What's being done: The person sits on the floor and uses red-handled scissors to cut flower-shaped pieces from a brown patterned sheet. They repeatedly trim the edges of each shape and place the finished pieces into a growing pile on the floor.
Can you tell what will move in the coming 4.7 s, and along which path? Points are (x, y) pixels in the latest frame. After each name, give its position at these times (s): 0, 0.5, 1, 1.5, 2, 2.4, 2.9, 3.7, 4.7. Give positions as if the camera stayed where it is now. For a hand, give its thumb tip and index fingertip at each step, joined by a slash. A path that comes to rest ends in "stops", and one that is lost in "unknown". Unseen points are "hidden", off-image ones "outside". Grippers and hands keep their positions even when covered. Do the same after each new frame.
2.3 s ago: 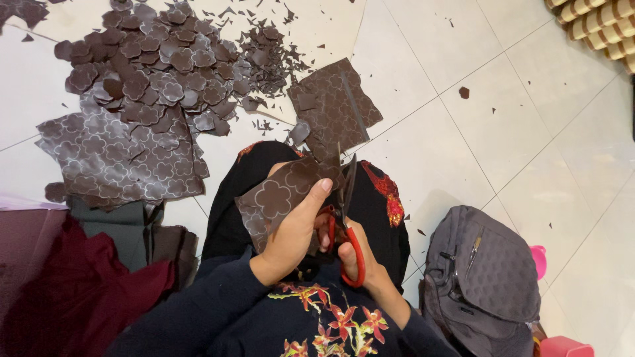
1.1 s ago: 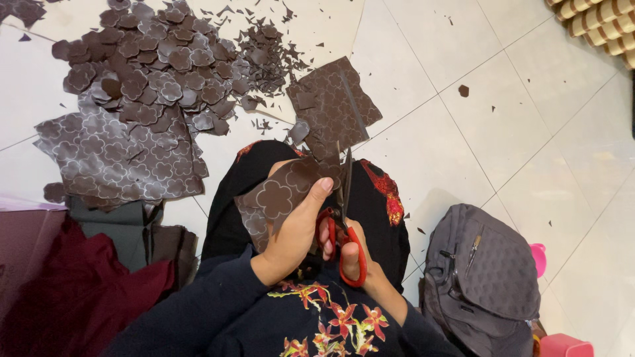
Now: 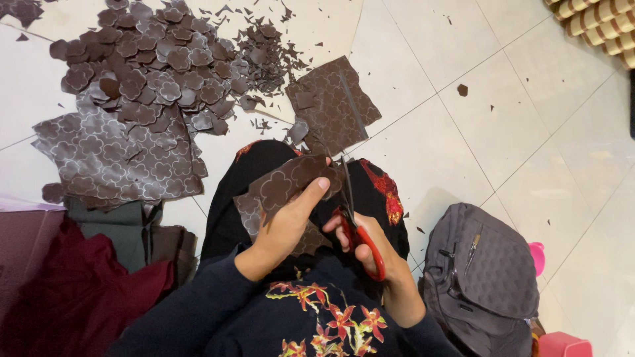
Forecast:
red-handled scissors: (352, 218) (352, 218) (367, 212) (362, 214) (355, 224) (361, 213) (356, 220) stops
small brown patterned sheet: (281, 198) (281, 199) (291, 236) stops
brown flower cutout: hidden hidden (345, 172) (345, 172) (335, 178) (324, 178) (329, 184) (331, 183) (335, 185)
left hand: (321, 182)/(328, 166) (323, 180)/(326, 174) (283, 204)/(294, 195) (299, 206)/(304, 180) (347, 187)/(340, 177) (339, 186)/(338, 167) (337, 191)/(337, 182) (340, 190)/(337, 177) (336, 193)/(337, 188)
right hand: (368, 252)/(330, 230) (374, 254)/(342, 243) (386, 245)/(351, 236) (382, 250)/(345, 239) (367, 255)/(336, 247) (376, 246)/(335, 225) (370, 255)/(331, 228) (371, 249)/(340, 244) (371, 256)/(333, 228)

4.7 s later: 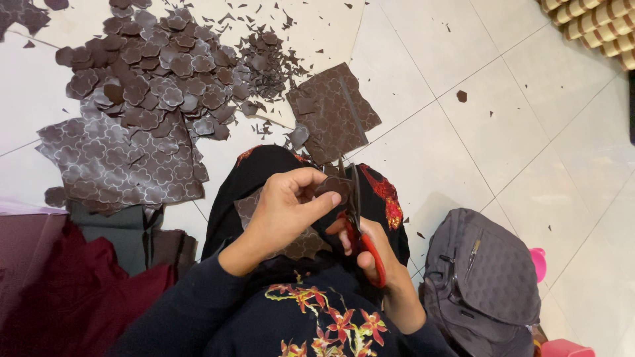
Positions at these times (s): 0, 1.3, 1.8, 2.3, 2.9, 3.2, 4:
red-handled scissors: (357, 224) (367, 224) (363, 229) (360, 228) (366, 200) (345, 194) (343, 188)
brown flower cutout: (335, 189) (329, 188) (327, 189) (322, 187) (304, 152) (301, 144) (249, 137)
left hand: (336, 197)/(337, 192) (335, 192)/(334, 193) (332, 194)/(332, 195) (330, 192)/(324, 193) (308, 161)/(307, 146) (283, 144)/(292, 141) (244, 143)/(238, 137)
right hand: (371, 260)/(333, 232) (391, 258)/(349, 241) (387, 264)/(345, 247) (381, 256)/(350, 250) (394, 203)/(350, 223) (366, 188)/(335, 213) (358, 182)/(333, 208)

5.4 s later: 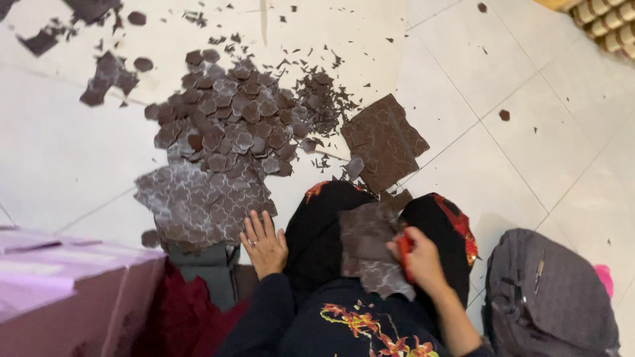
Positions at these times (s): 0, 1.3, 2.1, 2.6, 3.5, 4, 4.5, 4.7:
red-handled scissors: (404, 248) outside (486, 131) (465, 148) (405, 171) (381, 187) (373, 194) (374, 192)
small brown patterned sheet: (372, 248) (594, 182) (458, 142) (457, 168) (403, 186) (385, 190) stops
left hand: (281, 224)/(262, 204) (279, 215)/(259, 196) (272, 217)/(253, 196) (272, 173)/(270, 158) (365, 154)/(370, 147) (362, 152)/(361, 146) (359, 157)/(355, 147) (360, 159)/(355, 148)
right hand: (389, 246)/(400, 241) outside (441, 137)/(457, 136) (428, 153)/(440, 152) (388, 178)/(395, 181) (374, 184)/(370, 192) (369, 193)/(364, 205) (371, 190)/(365, 204)

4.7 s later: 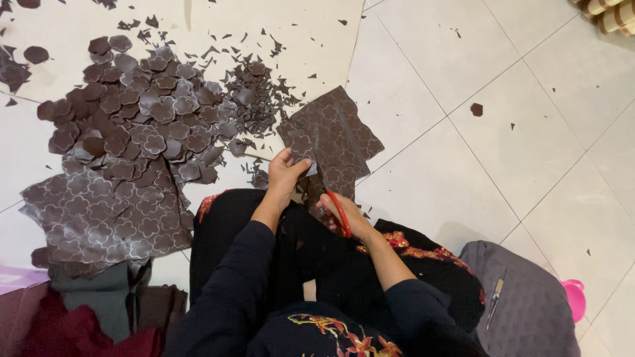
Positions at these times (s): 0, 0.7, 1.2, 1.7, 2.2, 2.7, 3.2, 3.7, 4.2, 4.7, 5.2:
left hand: (311, 159)/(307, 147) (313, 162)/(309, 148) (313, 162)/(309, 148) (306, 155)/(307, 148) (309, 156)/(311, 152) (308, 156)/(311, 151) (306, 155)/(308, 152) (307, 158)/(309, 158) (311, 160)/(312, 163) stops

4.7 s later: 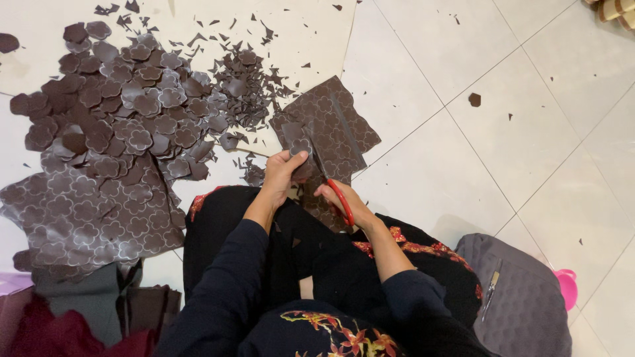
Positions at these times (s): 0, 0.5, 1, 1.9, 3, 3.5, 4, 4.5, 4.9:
brown flower-patterned piece: (302, 153) (303, 152) (304, 152) (304, 153) (291, 143) (277, 143) (283, 144) (293, 148) (294, 148)
left hand: (305, 152)/(308, 158) (307, 155)/(311, 159) (308, 155)/(310, 159) (309, 156)/(311, 161) (298, 146)/(296, 149) (285, 142)/(283, 142) (292, 142)/(289, 140) (305, 151)/(303, 147) (305, 151)/(303, 149)
right hand: (323, 186)/(318, 195) (325, 184)/(321, 200) (325, 182)/(324, 201) (331, 179)/(318, 200) (332, 169)/(323, 183) (324, 178)/(315, 187) (315, 188)/(311, 190) (319, 186)/(315, 197) (321, 184)/(321, 200)

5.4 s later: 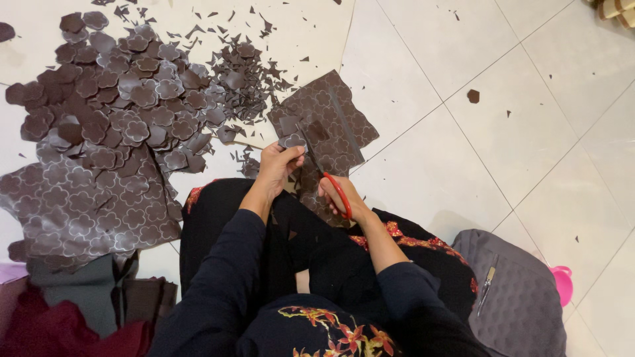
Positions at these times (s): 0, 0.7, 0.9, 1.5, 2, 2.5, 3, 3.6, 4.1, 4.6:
right hand: (321, 179)/(323, 196) (326, 178)/(332, 197) (327, 178)/(333, 196) (325, 176)/(330, 198) (328, 170)/(320, 183) (318, 181)/(311, 189) (318, 181)/(311, 190) (321, 179)/(320, 197) (319, 180)/(320, 198) (324, 172)/(320, 186)

